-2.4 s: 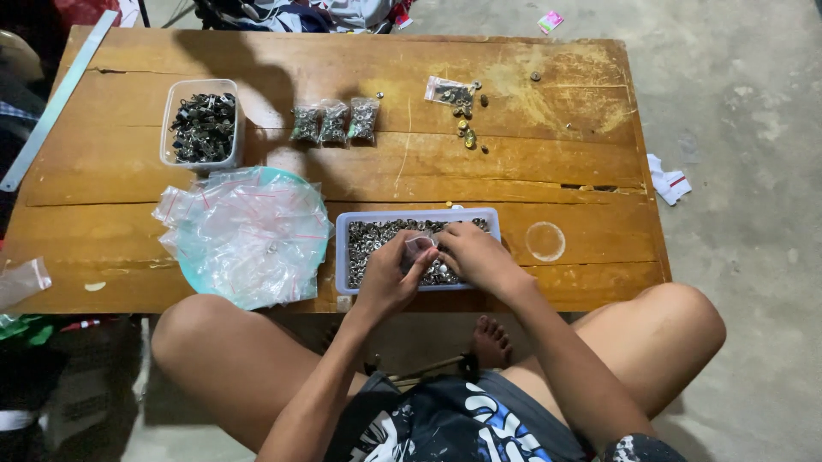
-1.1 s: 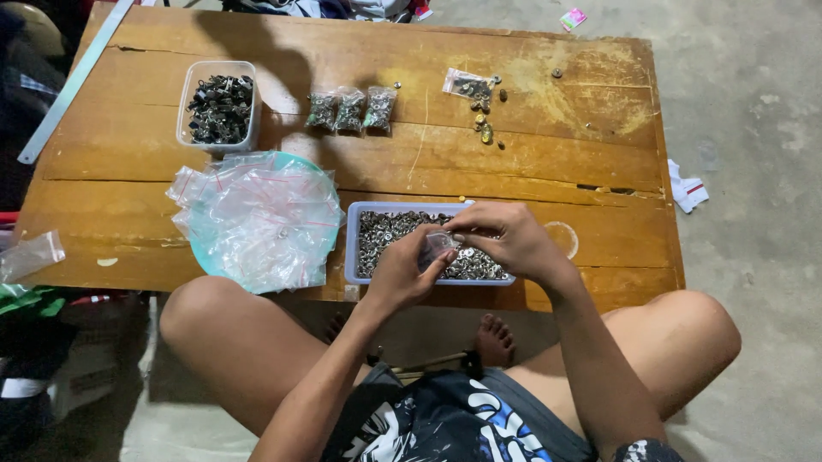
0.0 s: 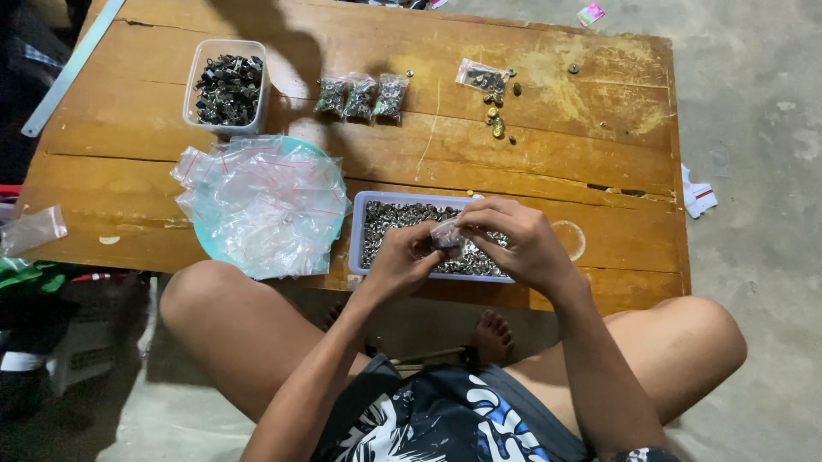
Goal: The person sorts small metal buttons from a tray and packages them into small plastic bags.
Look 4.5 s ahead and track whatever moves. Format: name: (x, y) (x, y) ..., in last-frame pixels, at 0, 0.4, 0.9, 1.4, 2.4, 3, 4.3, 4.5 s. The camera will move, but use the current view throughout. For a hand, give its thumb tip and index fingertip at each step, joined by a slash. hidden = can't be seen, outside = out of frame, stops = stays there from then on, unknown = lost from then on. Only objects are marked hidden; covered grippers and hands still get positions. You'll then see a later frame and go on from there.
small clear zip bag: (447, 235) (431, 224) (420, 225) (433, 229) (443, 237) (445, 242) (424, 226) (418, 226)
left hand: (457, 253)/(457, 234) (446, 239)/(440, 220) (448, 233)/(428, 202) (457, 241)/(441, 211) (455, 250)/(445, 223) (455, 256)/(449, 226) (447, 229)/(435, 225) (440, 224)/(430, 220)
right hand: (465, 231)/(455, 223) (484, 224)/(475, 210) (459, 243)/(448, 233) (456, 245)/(455, 235) (476, 224)/(468, 214) (477, 231)/(454, 219) (468, 234)/(461, 225) (464, 236)/(457, 223)

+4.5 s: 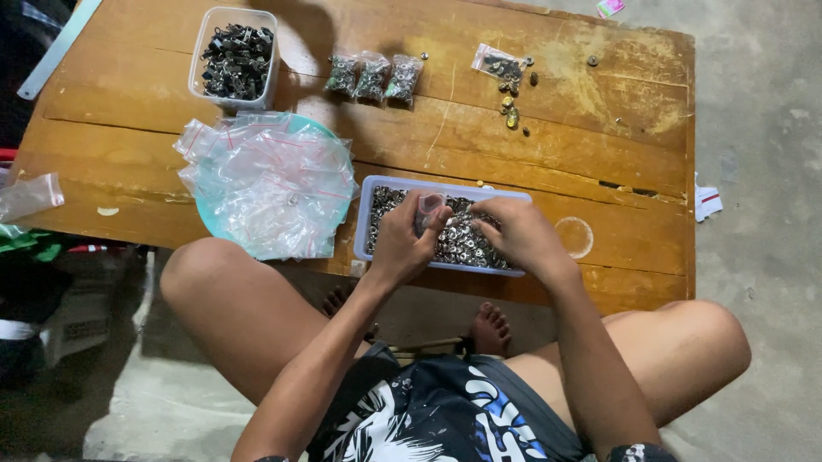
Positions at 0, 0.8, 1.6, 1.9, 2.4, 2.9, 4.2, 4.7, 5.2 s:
small clear zip bag: (429, 212) (418, 209) (403, 202) (412, 204) (455, 229) (459, 234) (443, 218) (446, 222) (452, 228)
left hand: (452, 211)/(441, 207) (445, 208)/(432, 204) (429, 202)/(414, 189) (439, 206)/(422, 194) (465, 239)/(455, 216) (470, 247)/(464, 219) (466, 227)/(449, 214) (468, 234)/(451, 218) (465, 236)/(455, 220)
right hand: (474, 225)/(467, 212) (473, 238)/(467, 231) (430, 241)/(423, 236) (465, 231)/(453, 223) (485, 226)/(477, 210) (483, 233)/(468, 224) (482, 235)/(470, 226) (486, 233)/(477, 227) (491, 227)/(480, 212)

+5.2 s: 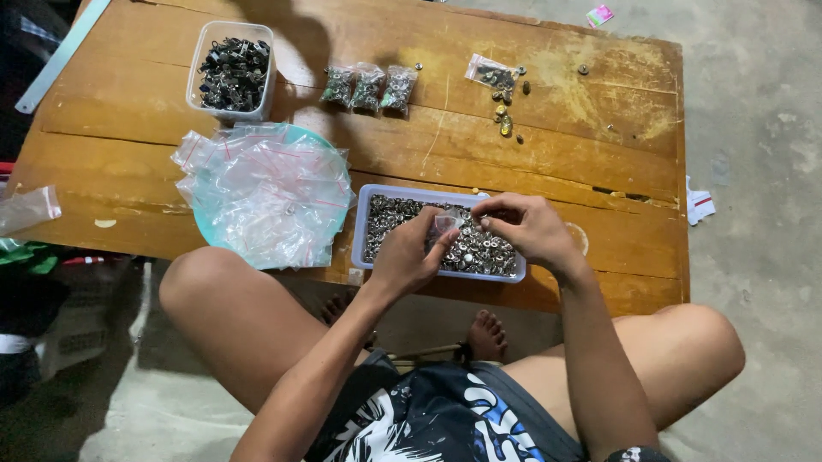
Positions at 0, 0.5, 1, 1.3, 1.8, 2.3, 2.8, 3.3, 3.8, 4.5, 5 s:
right hand: (483, 230)/(471, 215) (468, 226)/(454, 211) (475, 231)/(466, 218) (461, 242)/(455, 234) (473, 218)/(464, 208) (482, 223)/(460, 209) (485, 219)/(469, 209) (465, 243)/(462, 227) (472, 237)/(461, 229) (466, 228)/(452, 216) (480, 224)/(466, 211)

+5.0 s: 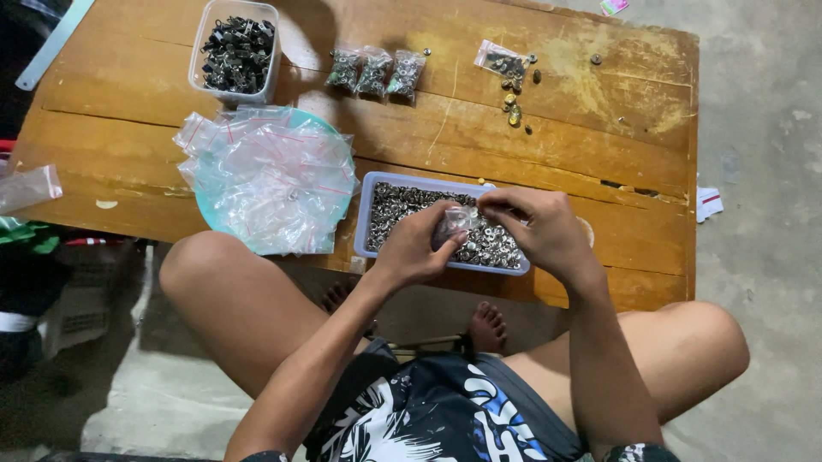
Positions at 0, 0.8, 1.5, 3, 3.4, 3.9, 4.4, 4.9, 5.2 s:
left hand: (463, 240)/(463, 212) (459, 224)/(453, 209) (467, 223)/(451, 215) (473, 230)/(468, 208) (465, 234)/(460, 204) (471, 229)/(464, 207) (475, 231)/(468, 211) (473, 242)/(472, 222) (482, 236)/(476, 220)
right hand: (489, 215)/(475, 202) (467, 234)/(461, 225) (485, 225)/(478, 216) (474, 228)/(471, 210) (472, 235)/(468, 226) (483, 219)/(476, 209) (492, 210)/(482, 193) (482, 224)/(470, 206) (489, 237)/(483, 222)

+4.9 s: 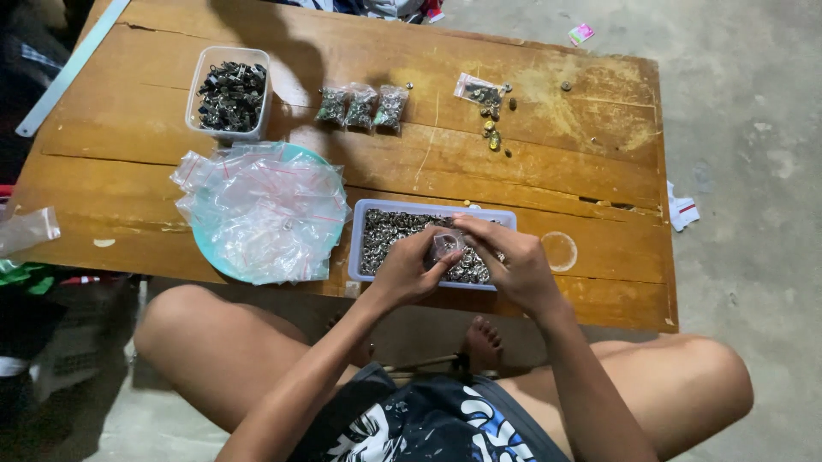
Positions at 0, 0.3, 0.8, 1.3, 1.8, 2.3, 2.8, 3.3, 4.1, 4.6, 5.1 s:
small clear zip bag: (447, 246) (446, 245) (442, 246) (443, 247) (444, 246) (441, 238) (438, 241) (444, 244) (439, 238) (431, 235) (431, 235)
left hand: (458, 259)/(455, 239) (466, 252)/(459, 237) (466, 252)/(456, 239) (464, 254)/(456, 243) (464, 254)/(456, 244) (458, 248)/(455, 236) (462, 246)/(457, 236) (467, 250)/(458, 235) (452, 241)/(453, 229) (451, 239)/(444, 232) (452, 237)/(439, 232)
right hand: (464, 240)/(451, 224) (474, 253)/(467, 239) (464, 252)/(458, 235) (461, 263)/(459, 254) (461, 259)/(459, 248) (461, 254)/(459, 243) (465, 271)/(462, 257) (468, 249)/(465, 240) (471, 231)/(463, 224) (455, 256)/(452, 248) (458, 253)/(452, 243)

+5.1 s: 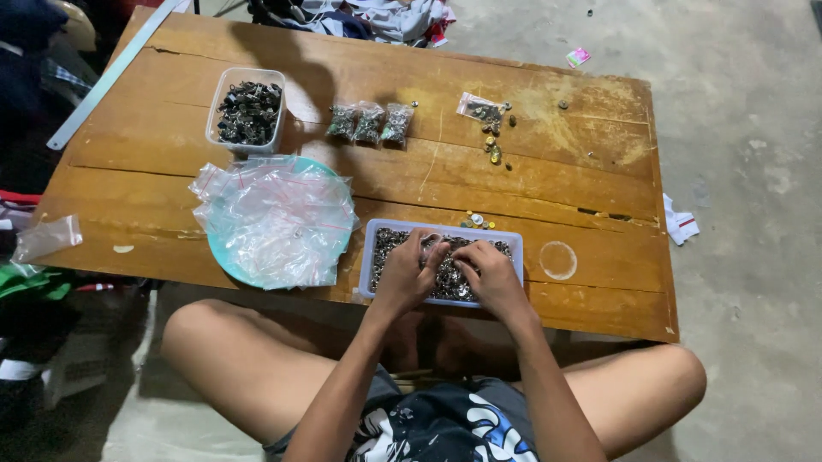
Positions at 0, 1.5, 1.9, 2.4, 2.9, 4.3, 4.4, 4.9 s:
left hand: (450, 248)/(438, 244) (456, 265)/(448, 248) (447, 255)/(438, 247) (450, 253)/(446, 246) (454, 260)/(446, 242) (447, 256)/(443, 253) (450, 262)/(443, 253) (450, 267)/(442, 252)
right hand: (457, 266)/(451, 256) (457, 248)/(449, 234) (450, 267)/(447, 254) (452, 271)/(445, 260) (468, 252)/(465, 246) (453, 279)/(446, 265) (454, 276)/(447, 262) (457, 265)/(453, 254)

